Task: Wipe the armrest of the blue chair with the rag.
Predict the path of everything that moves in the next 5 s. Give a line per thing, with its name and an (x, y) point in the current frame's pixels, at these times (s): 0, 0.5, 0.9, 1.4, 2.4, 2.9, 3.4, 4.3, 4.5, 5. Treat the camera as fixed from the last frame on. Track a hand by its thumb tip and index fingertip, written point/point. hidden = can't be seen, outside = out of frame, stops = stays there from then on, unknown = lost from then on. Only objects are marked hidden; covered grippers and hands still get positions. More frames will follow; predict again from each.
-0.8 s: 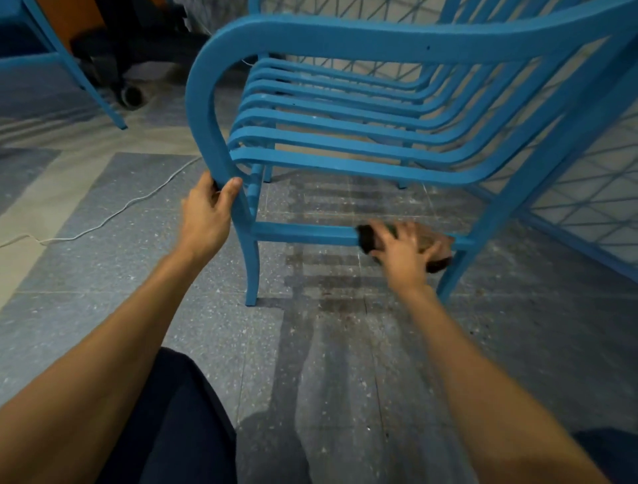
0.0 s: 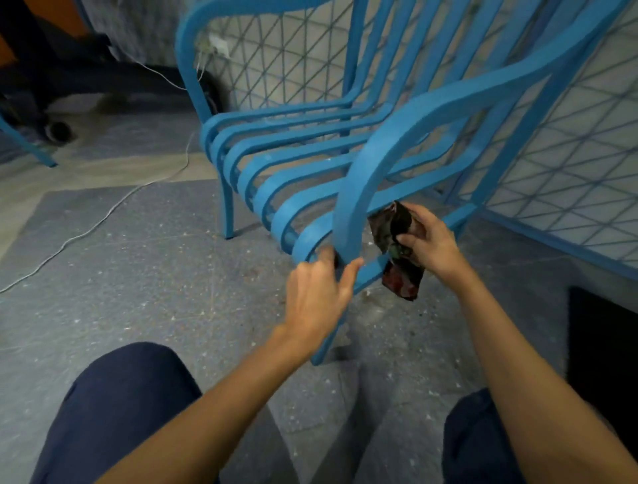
blue slatted armchair: (364, 150) (385, 135) (371, 135) (381, 149) (415, 163) (416, 168) (447, 158) (471, 148) (500, 155) (491, 164)
dark rag with red floral pattern: (398, 250) (447, 264) (432, 268) (464, 279) (501, 296) (491, 287) (544, 274) (585, 320) (625, 344) (610, 348)
left hand: (360, 258)/(335, 256) (407, 219)/(407, 227) (354, 172)/(328, 163) (386, 174)/(347, 182) (351, 200)/(339, 188) (313, 193)/(305, 187) (442, 181)/(416, 190) outside/(591, 198) (600, 237)/(593, 259) (446, 273)/(435, 256)
right hand: (401, 240)/(392, 206) (446, 249)/(442, 207) (415, 236)/(433, 211) (447, 238)/(465, 215) (487, 252)/(515, 245) (501, 237)/(518, 242) (550, 231)/(565, 221) (589, 288)/(583, 255) (628, 321)/(630, 278) (618, 284)/(637, 290)

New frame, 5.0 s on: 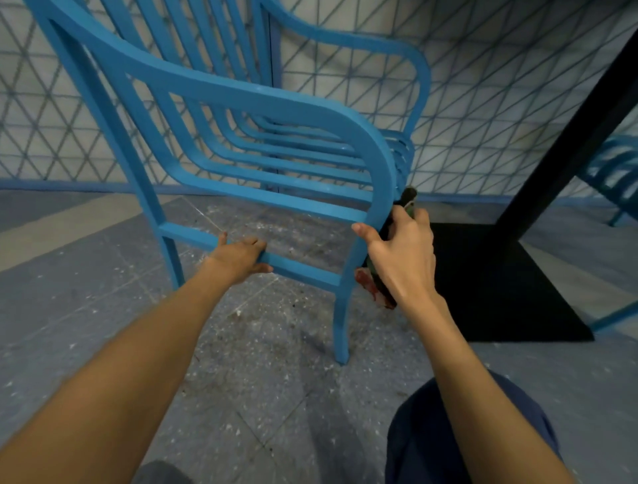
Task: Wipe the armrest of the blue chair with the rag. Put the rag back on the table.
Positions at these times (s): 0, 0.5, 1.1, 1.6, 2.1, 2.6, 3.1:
blue slatted armchair: (269, 155) (276, 158) (275, 161) (277, 171) (237, 115) stops
dark rag with red floral pattern: (377, 267) (438, 257) (430, 262) (429, 267) (467, 218) hidden hidden
left hand: (272, 264)/(260, 253) (318, 269)/(304, 257) (318, 271)/(303, 256) (310, 276)/(299, 266) (471, 165)/(462, 222) unknown
right hand: (358, 219)/(375, 217) (425, 208)/(436, 206) (427, 199)/(438, 205) (424, 216)/(436, 214) (475, 186)/(487, 162) unknown

